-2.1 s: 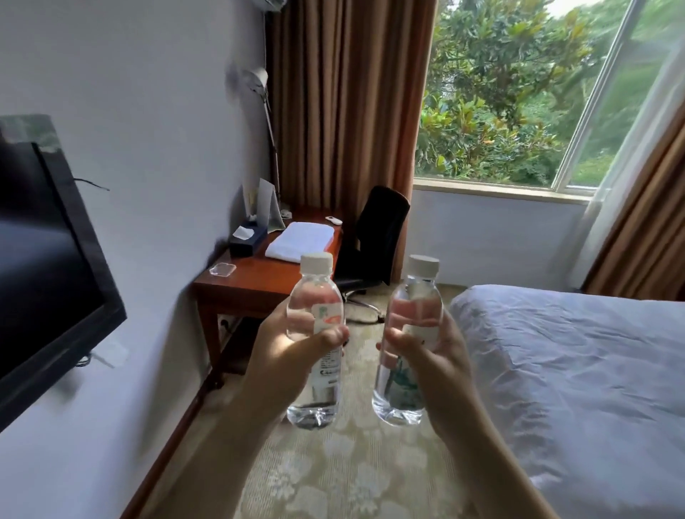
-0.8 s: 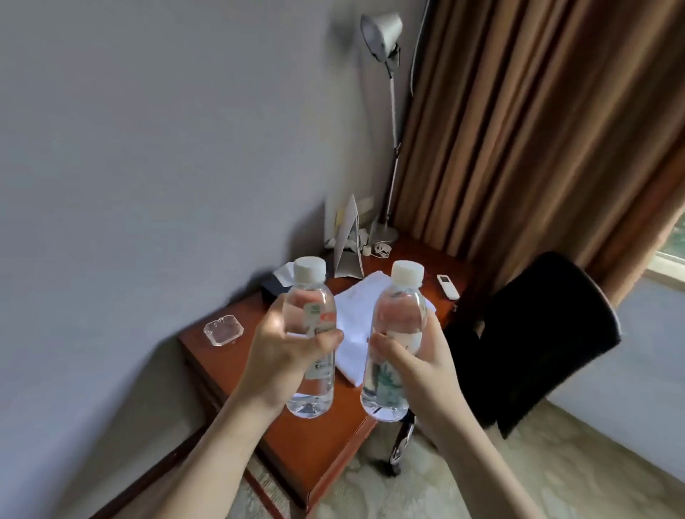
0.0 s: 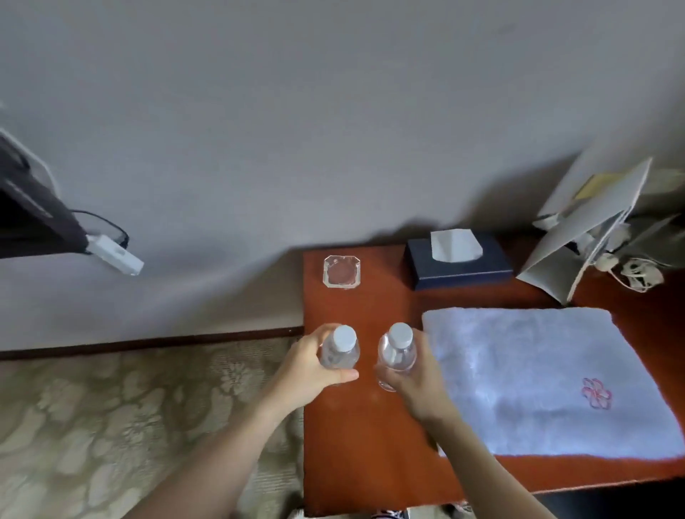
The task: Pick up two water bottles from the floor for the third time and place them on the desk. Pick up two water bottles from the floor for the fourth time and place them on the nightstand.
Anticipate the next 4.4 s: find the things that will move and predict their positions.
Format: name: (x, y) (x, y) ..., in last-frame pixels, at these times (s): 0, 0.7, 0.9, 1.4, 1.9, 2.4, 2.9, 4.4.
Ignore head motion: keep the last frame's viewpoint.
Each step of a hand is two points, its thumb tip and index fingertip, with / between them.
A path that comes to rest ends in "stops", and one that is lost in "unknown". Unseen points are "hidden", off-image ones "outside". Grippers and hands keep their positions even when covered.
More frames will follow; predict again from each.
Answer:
clear water bottle with white cap: (339, 350) (337, 347) (337, 352) (333, 339) (333, 305) (333, 291) (332, 288) hidden
clear water bottle with white cap: (396, 354) (387, 352) (386, 354) (379, 331) (370, 311) (362, 291) (360, 286) hidden
left hand: (362, 376)/(352, 334) (345, 371)/(348, 336) (359, 378)/(336, 339) (352, 359)/(334, 328) (344, 329)/(335, 305) (337, 317)/(333, 293) (340, 313)/(332, 292) unknown
right hand: (376, 371)/(393, 339) (373, 369)/(383, 337) (371, 371)/(381, 341) (360, 347)/(374, 325) (351, 330)/(369, 305) (349, 318)/(355, 291) (350, 314)/(357, 293) unknown

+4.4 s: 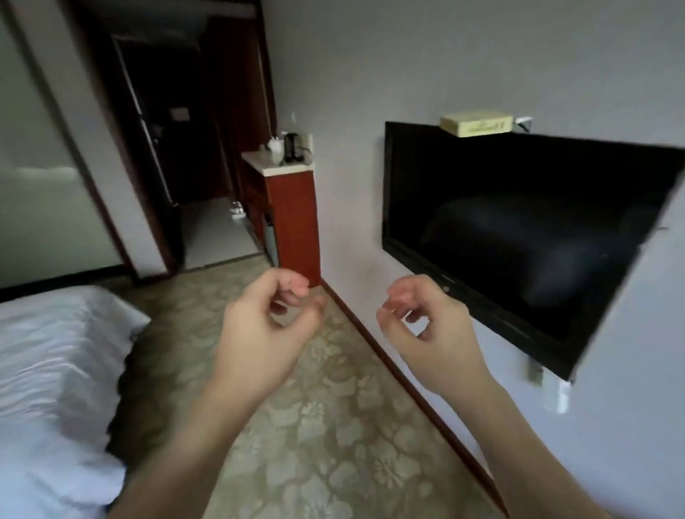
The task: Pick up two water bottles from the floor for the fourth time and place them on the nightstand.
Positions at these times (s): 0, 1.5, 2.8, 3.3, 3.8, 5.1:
left hand: (320, 300)/(309, 296) (132, 149)/(128, 146) (164, 131)/(163, 129) (184, 128)/(183, 128) (187, 127)/(185, 126) (209, 144)/(209, 143)
right hand: (383, 312)/(388, 303) (145, 152)/(145, 145) (172, 131)/(173, 128) (191, 129)/(192, 127) (193, 128)/(194, 126) (214, 144)/(214, 141)

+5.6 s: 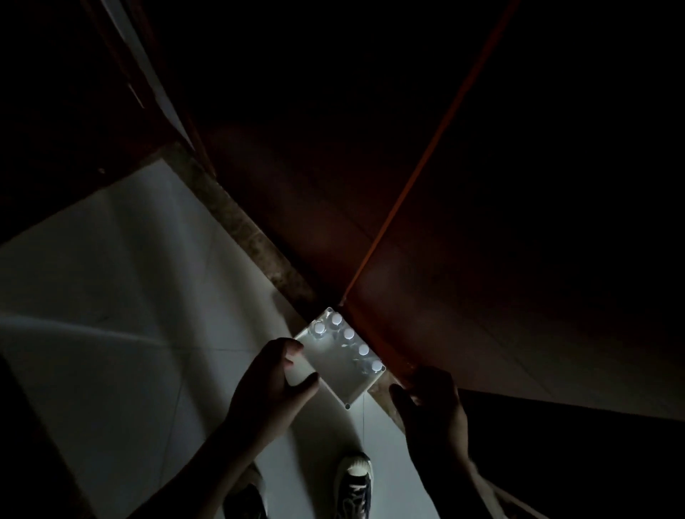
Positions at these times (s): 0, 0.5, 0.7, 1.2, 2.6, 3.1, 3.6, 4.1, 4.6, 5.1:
left hand: (320, 384)/(309, 357) (323, 346)/(311, 322) (326, 340)/(317, 321) (328, 350)/(317, 330) unknown
right hand: outside/(397, 495) (354, 376)/(380, 359) (357, 368)/(378, 359) (361, 362)/(390, 350) unknown

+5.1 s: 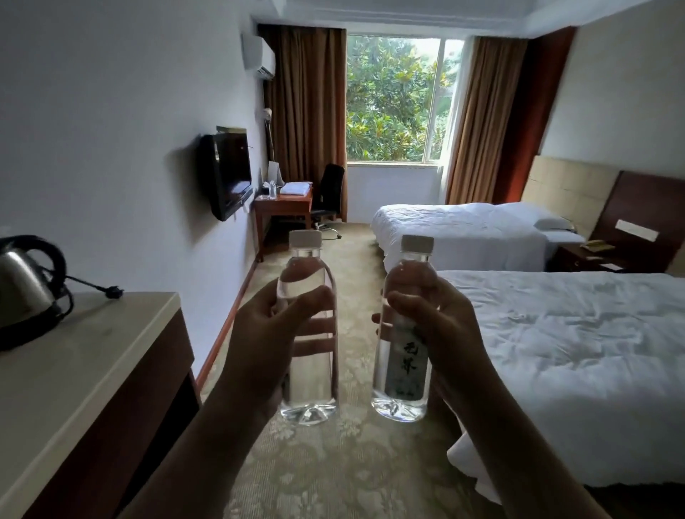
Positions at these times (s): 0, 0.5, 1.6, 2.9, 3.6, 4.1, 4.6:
clear water bottle with white cap: (307, 330) (319, 203) (343, 158) (423, 152) (483, 155) (521, 160) (561, 162)
clear water bottle with white cap: (406, 330) (360, 208) (360, 159) (432, 154) (489, 159) (530, 162) (567, 166)
left hand: (325, 294)/(321, 272) (327, 186)/(329, 184) (348, 150)/(348, 149) (426, 146)/(430, 147) (486, 152)/(491, 152) (526, 155)/(529, 156) (565, 159)/(569, 159)
right hand: (391, 297)/(388, 281) (354, 194)/(356, 190) (359, 152)/(359, 151) (434, 151)/(434, 148) (491, 154)/(494, 155) (531, 158)/(536, 159) (569, 161)/(575, 162)

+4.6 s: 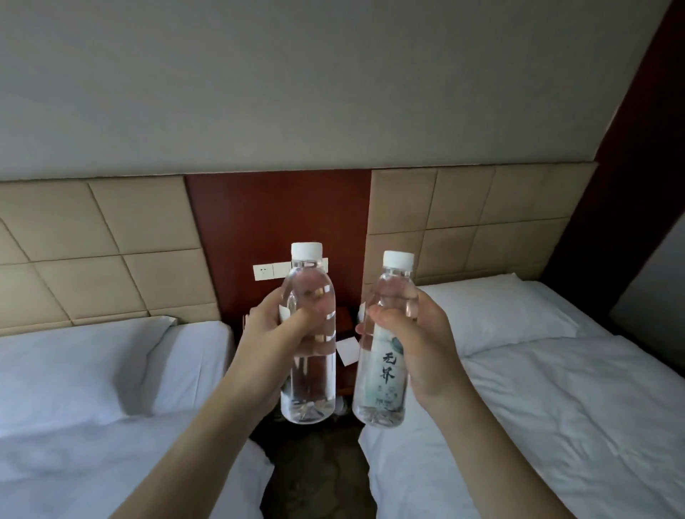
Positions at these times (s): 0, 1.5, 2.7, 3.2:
clear water bottle with white cap: (308, 335) (295, 276) (305, 310) (306, 310)
clear water bottle with white cap: (385, 340) (313, 280) (320, 312) (319, 304)
left hand: (326, 308)/(330, 288) (304, 281)/(295, 269) (309, 316)/(304, 307) (308, 320)/(306, 312)
right hand: (371, 312)/(374, 292) (308, 287)/(310, 275) (315, 320)/(315, 311) (313, 314)/(314, 308)

